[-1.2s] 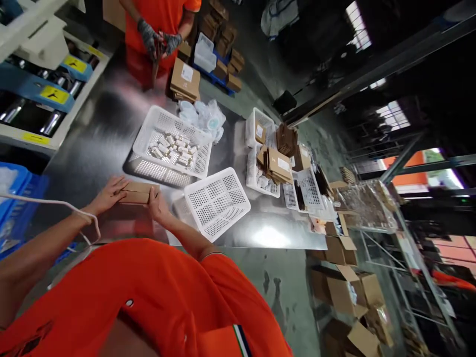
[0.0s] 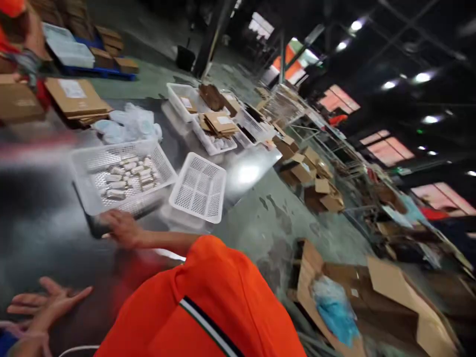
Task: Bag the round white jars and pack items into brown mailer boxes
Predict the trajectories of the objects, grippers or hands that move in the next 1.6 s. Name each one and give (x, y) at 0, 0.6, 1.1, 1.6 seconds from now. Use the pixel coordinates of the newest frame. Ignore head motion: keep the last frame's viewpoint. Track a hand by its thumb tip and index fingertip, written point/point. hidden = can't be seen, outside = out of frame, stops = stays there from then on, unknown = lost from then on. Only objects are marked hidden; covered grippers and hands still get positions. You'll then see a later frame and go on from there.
white perforated plastic basket: (199, 187) (229, 188) (258, 165) (255, 170)
right hand: (101, 234)/(99, 218) (228, 211)/(224, 208) (256, 174)/(252, 173) (252, 176)/(249, 176)

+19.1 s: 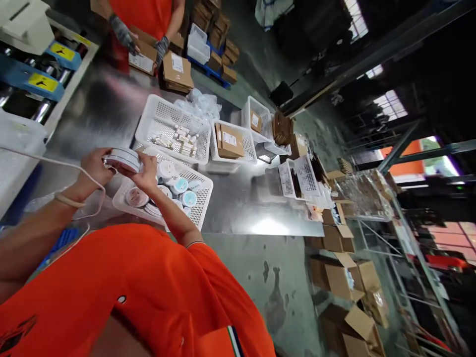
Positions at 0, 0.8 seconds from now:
clear bubble bag: (119, 162) (113, 140)
round white jar: (123, 160) (115, 141)
left hand: (113, 166)/(111, 150) (114, 131)/(110, 120)
right hand: (118, 169)/(130, 153) (146, 161)/(153, 147)

